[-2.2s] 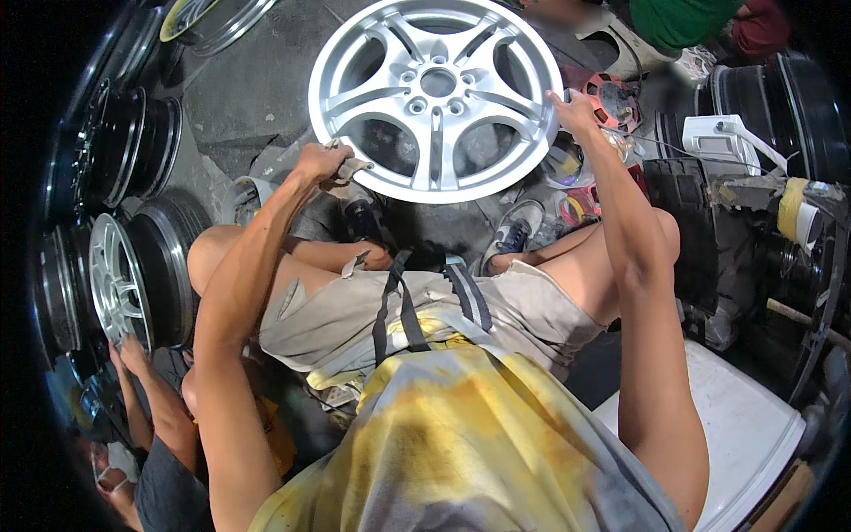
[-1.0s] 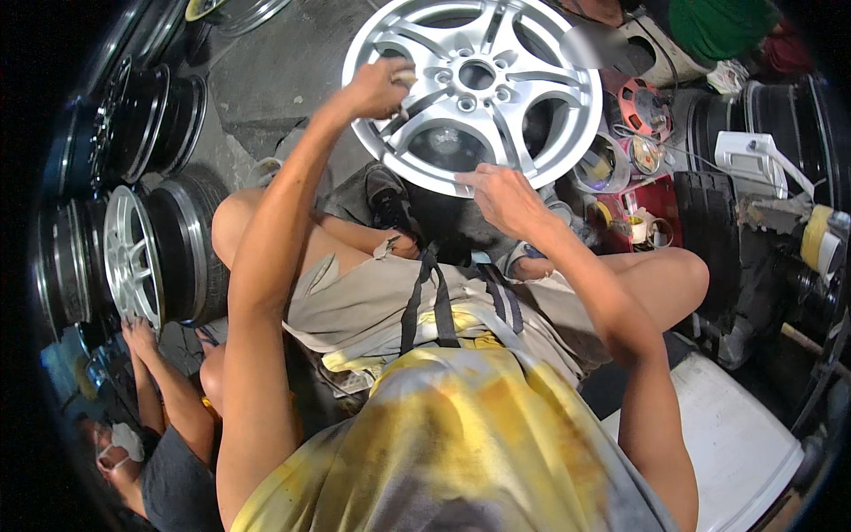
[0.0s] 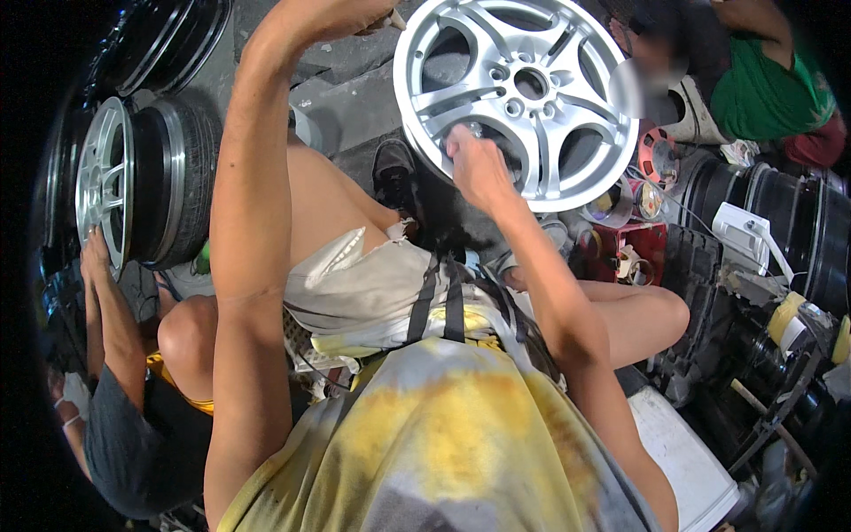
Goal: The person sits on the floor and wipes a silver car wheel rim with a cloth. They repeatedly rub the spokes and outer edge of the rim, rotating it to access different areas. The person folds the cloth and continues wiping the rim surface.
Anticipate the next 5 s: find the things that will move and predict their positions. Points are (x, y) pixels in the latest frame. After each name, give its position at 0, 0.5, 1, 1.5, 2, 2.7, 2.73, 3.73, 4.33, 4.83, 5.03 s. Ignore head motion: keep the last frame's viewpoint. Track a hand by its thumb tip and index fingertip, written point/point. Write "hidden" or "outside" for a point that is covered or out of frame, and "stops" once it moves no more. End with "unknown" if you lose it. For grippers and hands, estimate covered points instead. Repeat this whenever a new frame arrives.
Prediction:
small beige cloth: (391, 20) (414, 23) (404, 28) (392, 33) (396, 32) outside outside (453, 99) (415, 171) (507, 195) (476, 23)
small gray sandpaper piece: (464, 133) (458, 134) (454, 153) (484, 162) (509, 171) (443, 144) (445, 143) (499, 188) (519, 177) (558, 176) (542, 165)
left hand: outside outside outside (417, 3)/outside outside (400, 8)/outside (410, 11)/outside (430, 106)/(464, 86) (448, 190)/(456, 166) (499, 185)/(529, 179) (458, 34)/(485, 20)
right hand: (464, 150)/(458, 143) (458, 147)/(454, 140) (468, 168)/(459, 163) (489, 181)/(482, 173) (513, 187)/(507, 178) (464, 172)/(460, 157) (465, 170)/(461, 156) (512, 200)/(497, 182) (532, 191)/(525, 180) (540, 175)/(552, 167) (530, 162)/(547, 153)

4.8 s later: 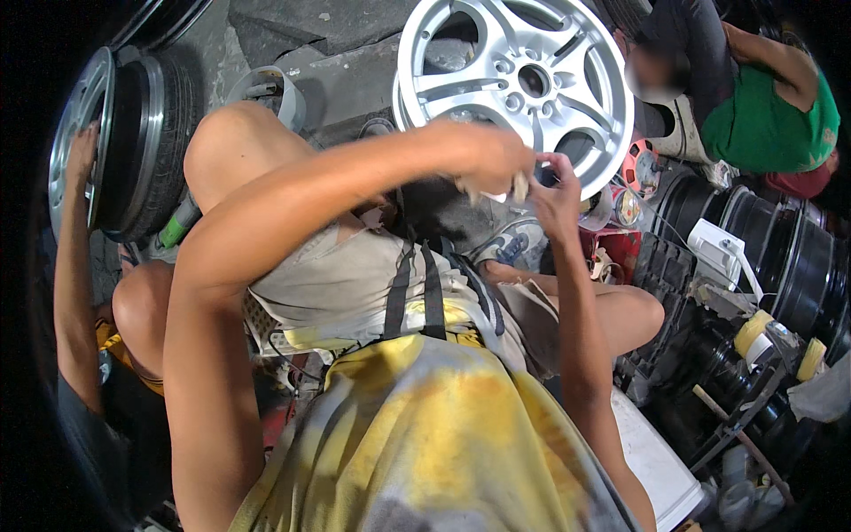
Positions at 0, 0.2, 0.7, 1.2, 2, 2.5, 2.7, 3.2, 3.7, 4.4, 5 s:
small beige cloth: (495, 188) (499, 10) hidden hidden hidden hidden hidden hidden hidden (473, 1) (494, 25)
small gray sandpaper piece: (545, 173) (530, 160) (499, 123) (488, 110) (491, 111) (522, 165) (488, 97) (490, 184) (438, 155) (534, 202) (533, 139)
left hand: (488, 177)/(518, 174) (479, 18)/(508, 9) outside outside outside outside outside outside outside outside outside
right hand: (527, 170)/(540, 163) (518, 156)/(537, 149) (496, 130)/(517, 135) (485, 119)/(510, 118) (490, 121)/(502, 109) (517, 159)/(540, 163) (482, 111)/(508, 98) (494, 182)/(495, 182) (425, 150)/(445, 147) (539, 198)/(538, 195) (529, 133)/(525, 136)

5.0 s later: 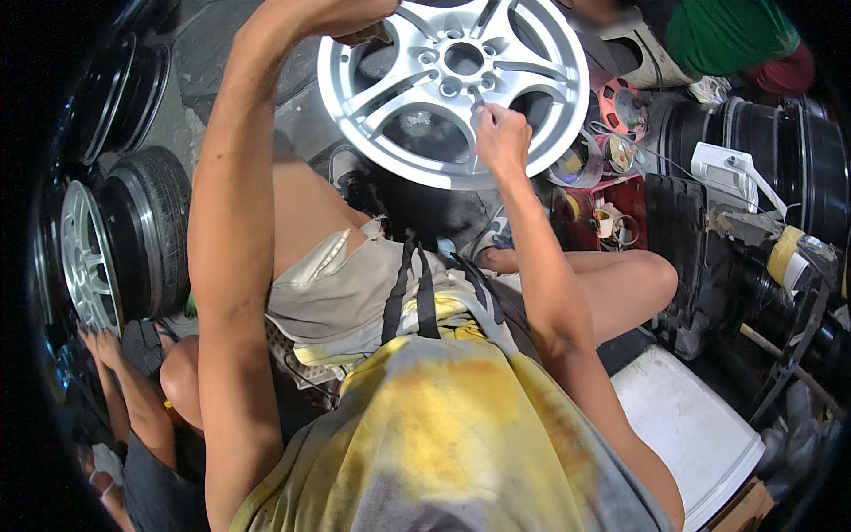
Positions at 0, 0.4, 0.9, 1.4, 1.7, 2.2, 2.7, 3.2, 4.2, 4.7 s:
small beige cloth: (366, 35) (341, 43) (337, 41) (325, 41) (352, 32) (403, 45) (370, 41) (352, 39) hidden hidden
small gray sandpaper piece: (483, 116) (517, 168) (502, 168) (489, 171) (503, 161) (469, 164) (467, 158) (510, 126) (505, 161) (507, 155)
left hand: (366, 1)/outside (353, 7)/(372, 1) (350, 5)/outside (341, 5)/(354, 3) outside (392, 45)/(387, 37) (378, 21)/(385, 16) (369, 13)/(374, 6) (362, 11)/(357, 7) (354, 11)/(353, 7)
right hand: (475, 112)/(475, 116) (523, 172)/(516, 164) (500, 170)/(500, 169) (498, 170)/(499, 168) (515, 150)/(509, 156) (483, 166)/(485, 161) (475, 159)/(477, 157) (520, 135)/(504, 130) (511, 163)/(519, 162) (523, 148)/(505, 143)

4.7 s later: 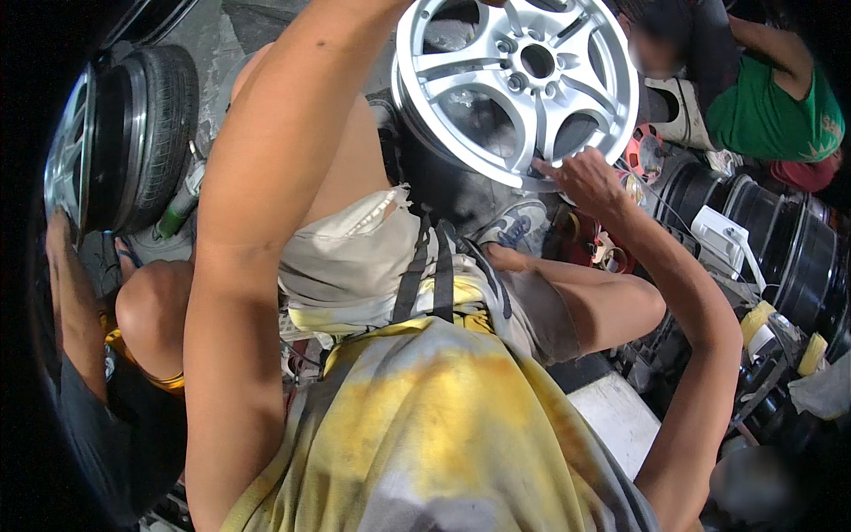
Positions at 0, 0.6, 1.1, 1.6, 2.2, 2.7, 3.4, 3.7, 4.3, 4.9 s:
small beige cloth: hidden hidden hidden hidden hidden outside outside (542, 22) (522, 117) (469, 34)
small gray sandpaper piece: (545, 165) (548, 93) (550, 123) (547, 101) (545, 135) (534, 161) (523, 148) (530, 88) (574, 176) (624, 129)
left hand: outside outside outside outside outside outside outside (541, 25)/(542, 24) (505, 128)/(509, 121) (460, 52)/(454, 27)
right hand: (563, 164)/(547, 153) (569, 111)/(543, 94) (561, 137)/(553, 131) (560, 125)/(549, 113) (551, 154)/(546, 142) (535, 169)/(540, 153) (514, 155)/(510, 155) (519, 101)/(512, 99) (584, 181)/(576, 167) (618, 121)/(618, 115)

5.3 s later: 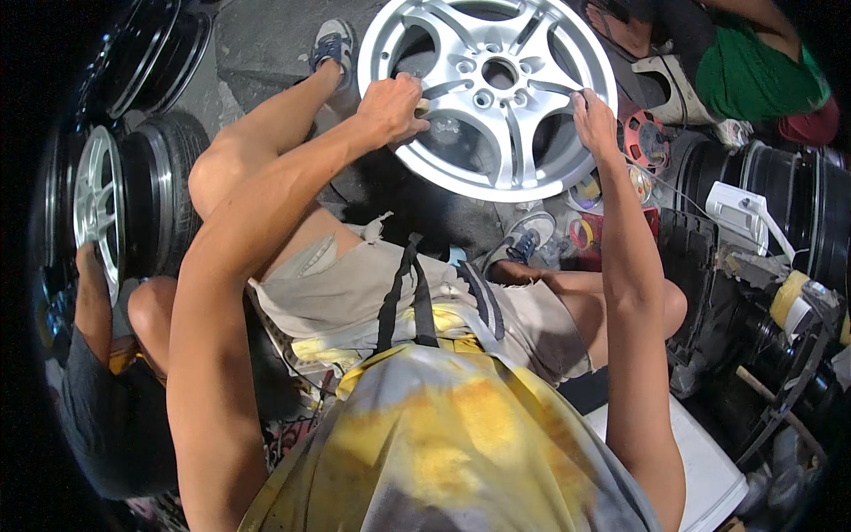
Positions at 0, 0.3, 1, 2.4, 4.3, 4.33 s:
small beige cloth: (418, 106) (420, 58) hidden (344, 29) (396, 148) (398, 150)
small gray sandpaper piece: (580, 101) (570, 135) (470, 120) (443, 149) (484, 180) (506, 175)
left hand: (423, 125)/(409, 96) (420, 60)/(418, 50) (279, 10)/outside outside (410, 193)/(418, 171) (412, 197)/(420, 175)
right hand: (579, 93)/(580, 98) (570, 126)/(572, 134) (484, 132)/(469, 124) (462, 137)/(460, 133) (462, 212)/(483, 181) (475, 214)/(495, 185)

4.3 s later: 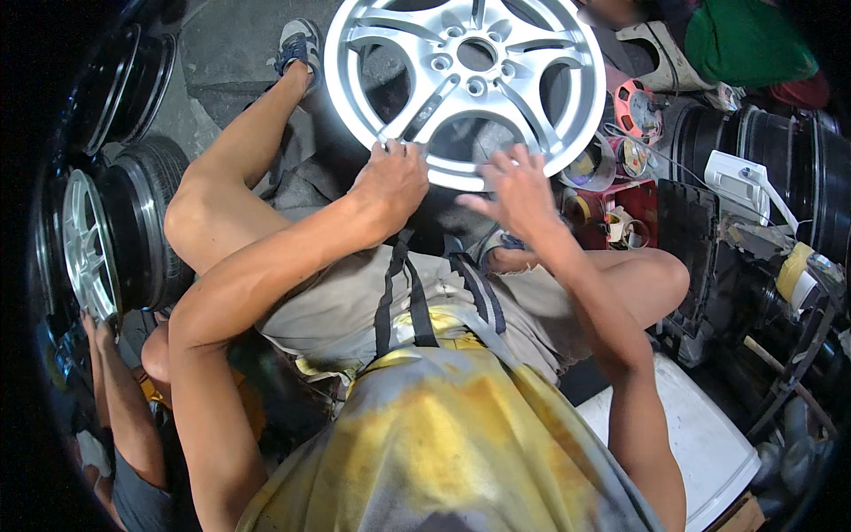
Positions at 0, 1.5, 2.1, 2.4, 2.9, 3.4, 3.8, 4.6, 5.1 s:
small beige cloth: (378, 146) (405, 34) (361, 29) (341, 28) (332, 28) (322, 29) (313, 30) (315, 37) (301, 43)
small gray sandpaper piece: (495, 161) (510, 104) (529, 119) (421, 126) (462, 96) (537, 148) (445, 163) (453, 163) (482, 181)
left hand: (398, 194)/(405, 170) (436, 10)/(452, 2) outside outside outside outside outside outside (322, 3)/outside
right hand: (465, 205)/(484, 172) (504, 117)/(521, 109) (516, 132)/(534, 120) (434, 132)/(427, 123) (463, 119)/(469, 100) (533, 147)/(539, 142) (433, 190)/(446, 164) (439, 184)/(453, 171) (480, 185)/(478, 172)

